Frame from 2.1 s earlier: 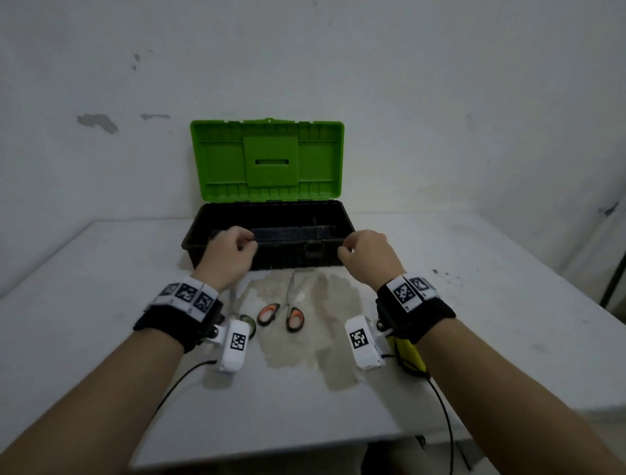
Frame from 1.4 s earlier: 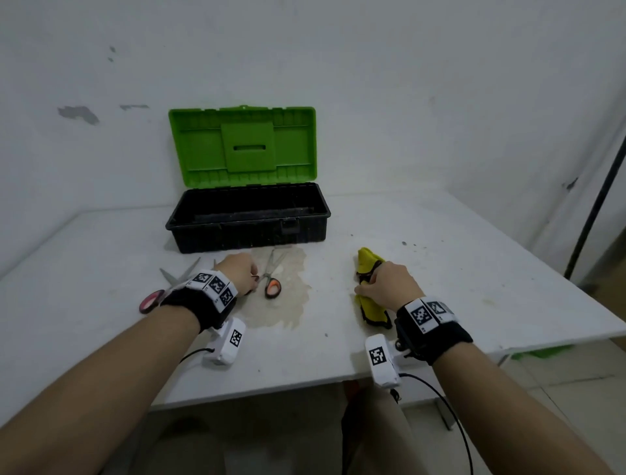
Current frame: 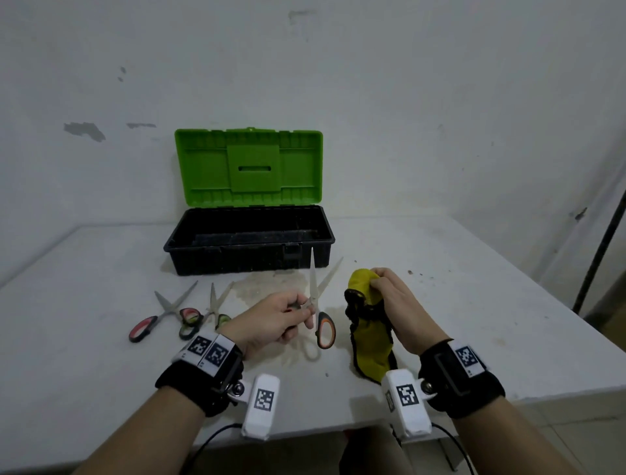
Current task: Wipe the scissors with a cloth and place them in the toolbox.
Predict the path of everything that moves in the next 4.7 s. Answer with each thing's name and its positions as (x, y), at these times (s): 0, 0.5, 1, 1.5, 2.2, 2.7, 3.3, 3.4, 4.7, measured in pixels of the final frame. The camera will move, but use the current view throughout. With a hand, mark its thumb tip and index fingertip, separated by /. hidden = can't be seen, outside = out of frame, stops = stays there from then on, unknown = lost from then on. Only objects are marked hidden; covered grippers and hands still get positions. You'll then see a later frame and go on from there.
orange-handled scissors: (315, 302) (315, 310) (320, 316) (319, 313) (320, 311) (320, 315) (320, 316) (323, 317) (306, 298)
yellow cloth with black trim: (369, 325) (365, 335) (346, 329) (370, 321) (354, 314) (382, 314) (369, 314) (357, 324) (353, 318)
left hand: (309, 310)/(313, 315) (318, 312)/(314, 321) (321, 316)/(308, 323) (321, 316)/(310, 326) (323, 315)/(311, 322) (325, 320)/(313, 329) (324, 319)/(314, 328) (328, 321)/(318, 328) (297, 278)/(305, 285)
right hand: (370, 277)/(359, 279) (356, 296)/(352, 292) (325, 313)/(324, 298) (350, 282)/(349, 275) (337, 297)/(336, 289) (364, 273)/(364, 273) (352, 284)/(352, 280) (338, 300)/(338, 295) (339, 291)/(338, 288)

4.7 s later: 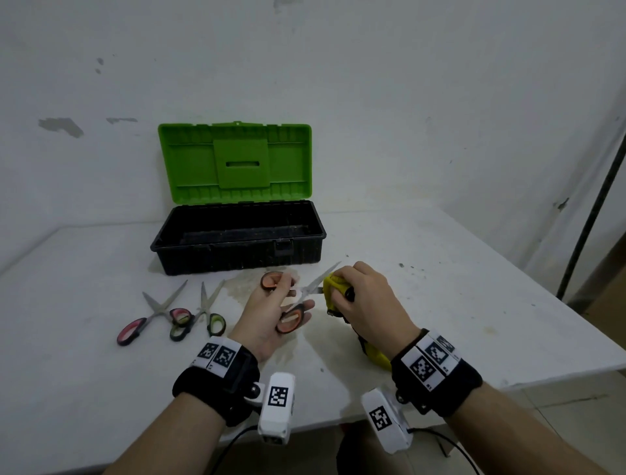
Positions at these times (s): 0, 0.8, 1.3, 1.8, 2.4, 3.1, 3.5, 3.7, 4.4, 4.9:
yellow cloth with black trim: (347, 313) (312, 292) (313, 292) (327, 281) (316, 290) (317, 289) (328, 283) (330, 285) (296, 293) (300, 299)
left hand: (289, 274)/(297, 281) (292, 277)/(297, 286) (297, 280)/(305, 293) (295, 282)/(303, 291) (299, 279)/(307, 293) (299, 278)/(306, 290) (298, 279)/(304, 291) (298, 282)/(305, 292) (275, 275)/(299, 287) (271, 280)/(292, 285)
right hand: (332, 286)/(331, 283) (304, 292)/(309, 283) (307, 289)/(312, 285) (321, 277)/(323, 271) (310, 288)/(315, 284) (312, 285)/(315, 279) (320, 278)/(323, 273) (324, 277)/(327, 273) (293, 293)/(296, 290) (295, 297)/(300, 294)

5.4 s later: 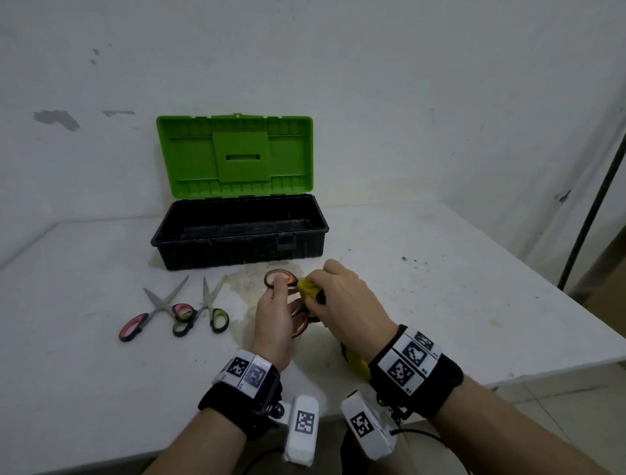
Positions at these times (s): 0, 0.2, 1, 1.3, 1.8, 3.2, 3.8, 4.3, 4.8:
orange-handled scissors: (296, 295) (300, 293) (301, 292) (303, 290) (304, 294) (307, 303) (314, 304) stops
yellow cloth with black trim: (311, 293) (323, 296) (322, 312) (335, 320) (336, 317) (349, 320) (344, 323) (361, 311) (361, 313)
left hand: (279, 274)/(302, 281) (283, 273)/(305, 281) (285, 274)/(308, 282) (278, 271)/(302, 282) (284, 272)/(305, 292) (308, 297)/(303, 302) (319, 303)/(306, 303) stops
right hand: (304, 290)/(308, 288) (312, 285)/(320, 284) (308, 299)/(309, 294) (315, 294)/(317, 290) (317, 291)/(319, 287) (338, 289)/(333, 277) (323, 301)/(322, 285) (346, 269)/(344, 266) (349, 270)/(349, 270)

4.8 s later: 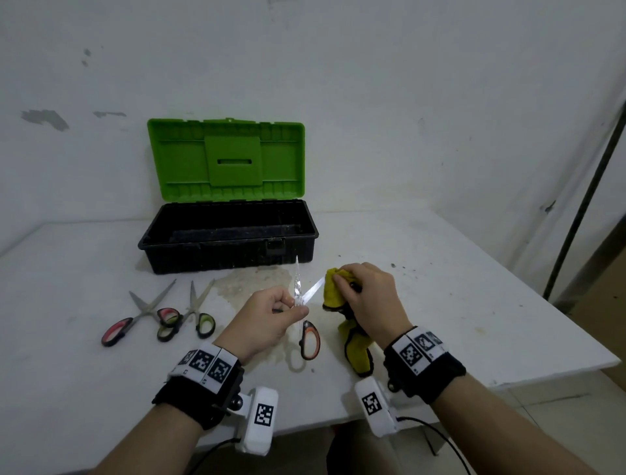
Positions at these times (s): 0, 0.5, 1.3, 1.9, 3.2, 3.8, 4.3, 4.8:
orange-handled scissors: (300, 309) (309, 313) (311, 315) (311, 314) (309, 312) (293, 298) (296, 303) (296, 306)
yellow cloth with black trim: (347, 319) (354, 314) (344, 323) (331, 326) (342, 328) (321, 312) (322, 305) (317, 307)
left hand: (306, 306)/(291, 312) (314, 312)/(299, 317) (315, 312)/(302, 317) (316, 306)/(302, 314) (301, 310)/(307, 302) (283, 277)/(285, 285) (294, 288)/(297, 298) (296, 290)/(301, 299)
right hand: (336, 276)/(336, 277) (342, 266)/(345, 274) (330, 285)/(331, 281) (320, 308)/(313, 299) (328, 294)/(323, 293) (315, 296)/(309, 292) (319, 286)/(319, 292) (314, 295)/(316, 301)

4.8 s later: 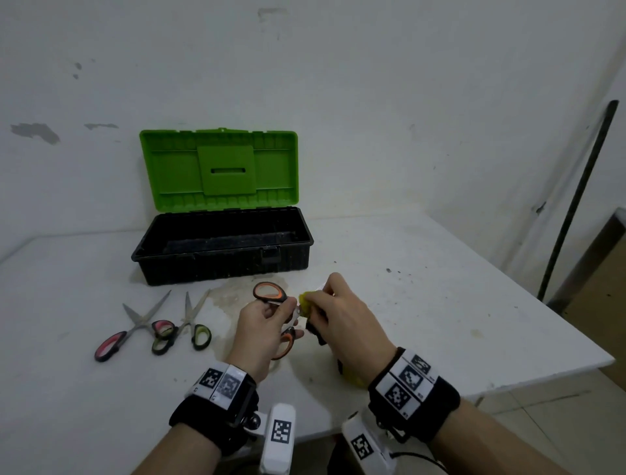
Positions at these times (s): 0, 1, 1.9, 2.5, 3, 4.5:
yellow cloth with black trim: (313, 315) (320, 319) (311, 310) (298, 312) (290, 319) (332, 364)
left hand: (292, 299)/(297, 307) (295, 302)/(297, 310) (289, 298)/(294, 308) (269, 289)/(292, 303) (273, 291)/(296, 304) (273, 294)/(297, 304)
right hand: (310, 303)/(312, 309) (317, 304)/(313, 304) (314, 297)/(311, 302) (300, 299)/(300, 306) (291, 310)/(289, 316) (300, 314)/(300, 316)

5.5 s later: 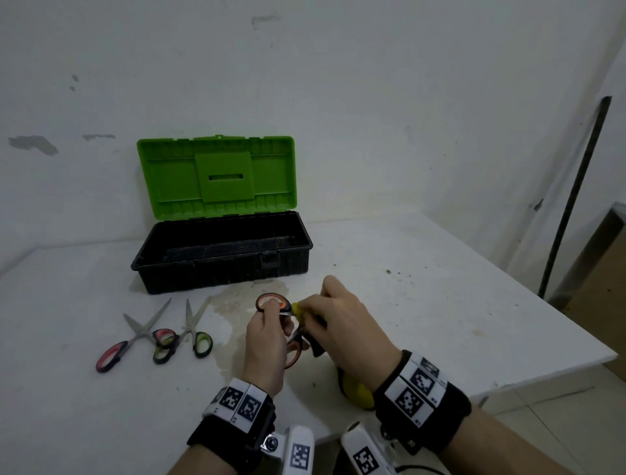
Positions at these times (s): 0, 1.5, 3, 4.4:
orange-handled scissors: (291, 322) (287, 300) (308, 266) (257, 230)
yellow cloth with black trim: (328, 353) (387, 323) (379, 339) hidden
left hand: (278, 303)/(293, 316) (263, 284)/(275, 291) (276, 286)/(280, 284) (150, 230)/(142, 226)
right hand: (302, 309)/(303, 310) (378, 275)/(374, 275) (315, 283)/(314, 293) (250, 236)/(270, 238)

